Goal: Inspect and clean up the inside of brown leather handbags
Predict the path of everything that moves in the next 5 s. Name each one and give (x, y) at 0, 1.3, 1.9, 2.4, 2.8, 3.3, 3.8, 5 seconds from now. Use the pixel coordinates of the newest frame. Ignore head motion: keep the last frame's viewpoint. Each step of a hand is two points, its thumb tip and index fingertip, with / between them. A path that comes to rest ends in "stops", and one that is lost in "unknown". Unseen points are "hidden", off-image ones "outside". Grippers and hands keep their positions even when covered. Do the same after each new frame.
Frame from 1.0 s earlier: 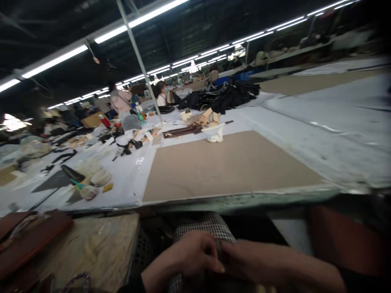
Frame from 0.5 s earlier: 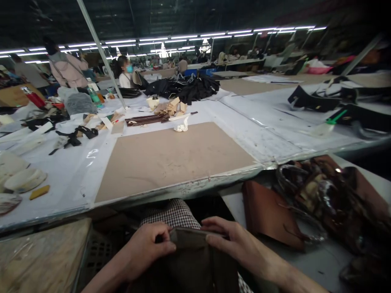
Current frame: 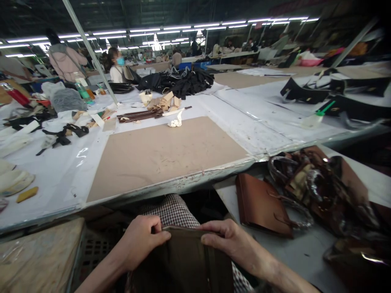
olive and brown leather handbag: (183, 262) (183, 271) (183, 275) (185, 284) (182, 283) (187, 284) (183, 283) (178, 290)
left hand: (169, 232)/(158, 240) (169, 236)/(155, 242) (171, 239)/(173, 245) (171, 248)/(173, 256) (164, 250)/(165, 259) (170, 250)/(170, 260) (168, 250)/(169, 260) (168, 251)/(168, 255)
right hand: (202, 239)/(192, 234) (205, 254)/(204, 261) (206, 256)/(205, 265) (189, 255)/(209, 262) (203, 260)/(207, 272) (213, 266)/(203, 259) (213, 261)/(195, 244) (171, 256)/(189, 256)

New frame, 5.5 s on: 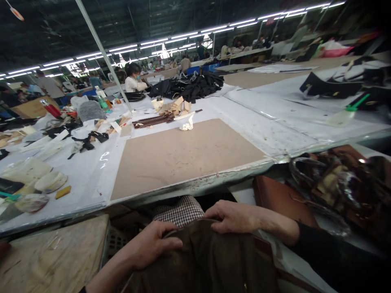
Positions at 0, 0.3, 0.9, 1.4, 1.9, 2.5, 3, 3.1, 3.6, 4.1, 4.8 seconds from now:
olive and brown leather handbag: (205, 260) (207, 261) (203, 269) (204, 269) (204, 272) (204, 267) (205, 267) (205, 267) (207, 260) (208, 264) (202, 269)
left hand: (183, 246)/(183, 247) (184, 239)/(177, 248) (185, 253)/(177, 250) (187, 251)/(186, 246) (186, 257)/(182, 251) (188, 238)/(180, 249) (189, 241)/(183, 250) (189, 239)/(185, 249) (194, 238)/(187, 239) (194, 238)/(187, 242) (161, 255)/(161, 267)
right hand: (218, 228)/(212, 236) (196, 233)/(187, 233) (201, 244)/(198, 240) (193, 238)/(191, 231) (196, 246)/(194, 247) (194, 235)/(195, 236) (194, 233)/(196, 233) (195, 234)/(197, 232) (199, 237)/(196, 232) (205, 234)/(201, 241) (193, 242)/(195, 247)

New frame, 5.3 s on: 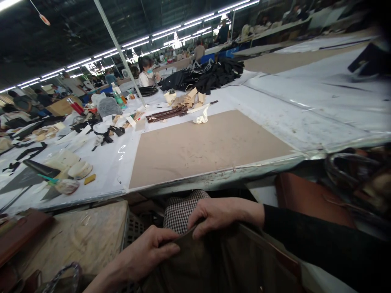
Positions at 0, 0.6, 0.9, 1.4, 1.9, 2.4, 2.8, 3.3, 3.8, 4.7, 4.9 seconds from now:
olive and brown leather handbag: (220, 260) (228, 262) (225, 264) (225, 263) (225, 245) (231, 253) (219, 261) (202, 251) (197, 251) (195, 265) (198, 268)
left hand: (181, 249)/(186, 261) (186, 239)/(180, 250) (171, 246)/(177, 266) (170, 258)/(173, 274) (144, 212)/(141, 195) (176, 231)/(179, 223) (163, 254)/(169, 246) (162, 246)/(163, 241) (160, 244)/(163, 248) (160, 250)/(165, 248) (164, 251)/(169, 256)
right hand: (198, 242)/(190, 239) (203, 238)/(206, 245) (201, 237)/(205, 242) (191, 247)/(183, 242) (201, 211)/(215, 214) (205, 229)/(216, 231) (188, 246)/(189, 244) (175, 239)/(180, 238) (174, 241)/(172, 243) (173, 246)/(178, 253) (175, 248)/(180, 254)

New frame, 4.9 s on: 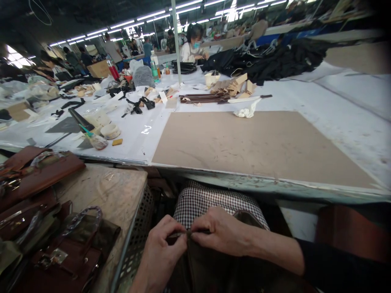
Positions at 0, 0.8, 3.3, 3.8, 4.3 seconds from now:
olive and brown leather handbag: (223, 267) (227, 270) (253, 231) (236, 268) (197, 257)
left hand: (185, 234)/(189, 241) (180, 242)/(181, 241) (210, 265)/(220, 243) outside/(203, 274) unknown
right hand: (197, 236)/(201, 244) (206, 242)/(195, 245) (311, 236)/(288, 215) (344, 257)/(325, 233) (199, 226)/(199, 217)

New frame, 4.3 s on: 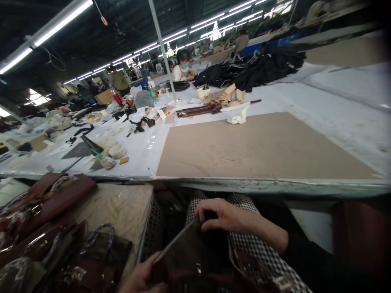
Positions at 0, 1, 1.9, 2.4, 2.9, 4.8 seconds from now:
olive and brown leather handbag: (202, 262) (204, 252) (201, 255) (203, 250) (206, 247) (207, 215)
right hand: (202, 232)/(201, 223) (198, 222)/(204, 224) (198, 222)/(202, 224) (204, 224)/(206, 224) (211, 217)/(216, 220) unknown

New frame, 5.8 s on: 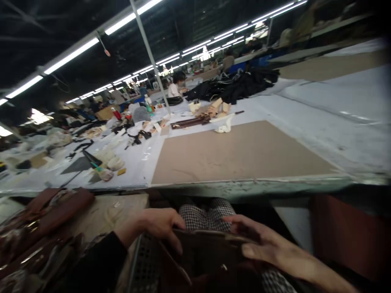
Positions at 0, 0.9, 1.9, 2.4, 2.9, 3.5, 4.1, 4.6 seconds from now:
olive and brown leather handbag: (208, 262) (207, 252) (209, 254) (211, 254) (209, 255) (211, 257) (212, 260) (222, 253)
left hand: (186, 255)/(184, 246) (195, 240)/(195, 237) (196, 236)/(192, 235) (200, 231)/(190, 233) (199, 230)/(189, 228) (206, 234)/(205, 241) (205, 237)/(199, 244) (207, 238)/(208, 232)
right hand: (245, 254)/(228, 228) (225, 244)/(223, 242) (227, 239)/(224, 238) (229, 239)/(229, 234) (228, 233)/(232, 237) (219, 240)/(223, 251) (226, 242)/(225, 254) (221, 242)/(221, 241)

